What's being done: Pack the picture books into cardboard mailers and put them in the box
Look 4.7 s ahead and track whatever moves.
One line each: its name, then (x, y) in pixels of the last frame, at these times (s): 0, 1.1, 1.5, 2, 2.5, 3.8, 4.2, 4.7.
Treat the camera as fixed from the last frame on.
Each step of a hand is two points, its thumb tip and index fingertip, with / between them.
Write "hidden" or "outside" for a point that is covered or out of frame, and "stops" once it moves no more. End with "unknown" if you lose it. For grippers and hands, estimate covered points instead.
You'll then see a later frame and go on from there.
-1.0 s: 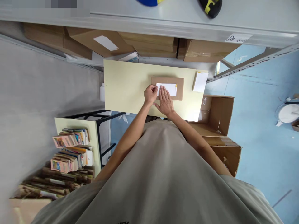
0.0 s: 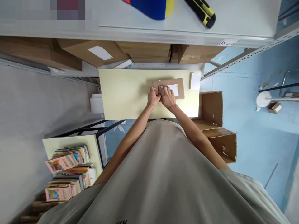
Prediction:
brown cardboard mailer with white label: (169, 89) (166, 96) (161, 100) (163, 107) (177, 112) (202, 101) (202, 101) hidden
left hand: (159, 95)/(158, 90) (152, 102)/(150, 99) (146, 101)/(143, 99) (151, 105)/(152, 104) (180, 107)/(175, 105) (206, 108)/(206, 103) (205, 109)/(206, 107) (137, 135)/(140, 127)
right hand: (162, 95)/(159, 86) (177, 100)/(178, 96) (173, 99)/(177, 98) (177, 115)/(176, 112) (201, 120)/(195, 117) unknown

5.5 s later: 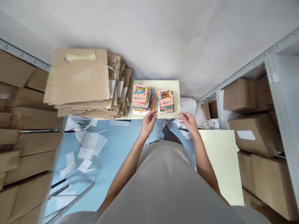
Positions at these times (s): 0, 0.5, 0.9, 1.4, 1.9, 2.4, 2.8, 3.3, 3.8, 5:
pink picture book: (165, 98) (164, 96) (164, 97) (174, 112) (201, 145) (263, 199) (275, 203) (277, 206) (275, 196) (281, 201)
left hand: (157, 115)/(157, 112) (163, 100)/(160, 98) (167, 102)/(164, 99) (169, 112)/(171, 104) (198, 144)/(196, 142) (268, 201)/(252, 190) (284, 211)/(265, 196) (279, 214)/(274, 198) (282, 207)/(266, 195) (283, 223)/(275, 208)
right hand: (180, 114)/(179, 113) (170, 101)/(172, 100) (170, 102)/(171, 103) (175, 110)/(176, 111) (211, 152)/(218, 146) (277, 221)/(264, 207) outside outside/(274, 207) (291, 221)/(287, 208) (282, 217)/(275, 200)

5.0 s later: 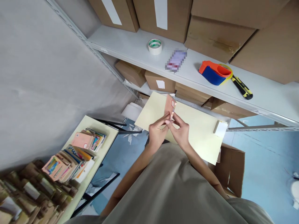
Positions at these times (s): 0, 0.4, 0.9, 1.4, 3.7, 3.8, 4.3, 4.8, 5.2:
pink picture book: (170, 108) (171, 114) (169, 107) (169, 114) (171, 113) (171, 112) (159, 113) (160, 118) (155, 117)
left hand: (173, 121)/(171, 115) (165, 116)/(168, 115) (168, 118)/(168, 114) (160, 115)/(158, 111) (175, 124)/(181, 121) (175, 125)/(182, 122) (159, 115)/(159, 113) (154, 120)/(154, 117) (151, 114)/(151, 113)
right hand: (167, 120)/(169, 111) (178, 114)/(174, 112) (166, 119)/(167, 111) (175, 115)/(171, 116) (161, 116)/(158, 117) (160, 117)/(159, 118) (160, 121)/(161, 119) (164, 116)/(165, 118) (157, 115)/(160, 118)

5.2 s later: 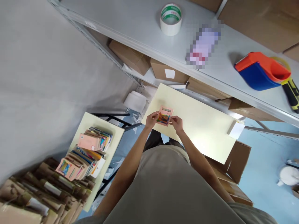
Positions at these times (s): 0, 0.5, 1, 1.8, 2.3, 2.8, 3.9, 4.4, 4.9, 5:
pink picture book: (164, 116) (150, 98) (156, 97) (166, 95) stops
white foam wrap sheet: hidden hidden hidden (147, 102) (151, 103) (145, 103) (78, 94) (40, 76) (181, 119) (186, 122)
right hand: (169, 116)/(171, 118) (153, 99)/(154, 101) unknown

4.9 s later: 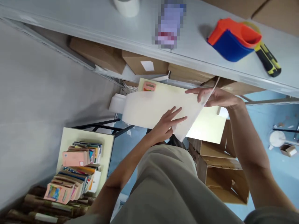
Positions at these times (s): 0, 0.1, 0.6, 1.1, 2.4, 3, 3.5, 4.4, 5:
pink picture book: (149, 87) (149, 87) (149, 87) (149, 87) (166, 92) (192, 119) stops
white foam wrap sheet: (164, 109) (172, 112) (171, 117) (174, 119) (171, 116) (171, 116) (173, 117) (172, 117) (168, 116)
right hand: (200, 105)/(201, 98) (209, 109)/(209, 103) (201, 121)/(202, 120) (207, 121)/(208, 121) (162, 98)/(163, 97) (195, 122)/(194, 123) (203, 122)/(203, 123) (193, 120)/(194, 123) (192, 122)/(189, 122)

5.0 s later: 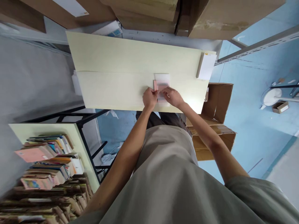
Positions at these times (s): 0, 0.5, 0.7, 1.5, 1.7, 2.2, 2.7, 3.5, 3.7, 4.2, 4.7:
pink picture book: (161, 90) (162, 91) (163, 89) (151, 92) (151, 92) (151, 91) (151, 93) stops
white foam wrap sheet: (125, 90) (123, 89) (122, 88) (114, 87) (115, 88) (117, 89) (121, 91) (118, 93) (118, 93) (118, 93) (119, 90)
yellow and black utility knife: outside outside outside outside outside outside outside outside outside (173, 75) (158, 88)
left hand: (158, 91)/(155, 93) (162, 93)/(157, 90) (171, 98)/(162, 89) (149, 100)/(150, 102) (148, 99)/(149, 106) (146, 99)/(145, 104) (142, 96)/(145, 87) unknown
right hand: (163, 95)/(160, 95) (162, 90)/(158, 92) (162, 90)/(158, 90) (152, 85)/(155, 80) (149, 82)/(154, 77) (153, 77)/(155, 74) (153, 96)/(149, 87) outside outside (173, 82)/(174, 73) (154, 94)/(155, 86)

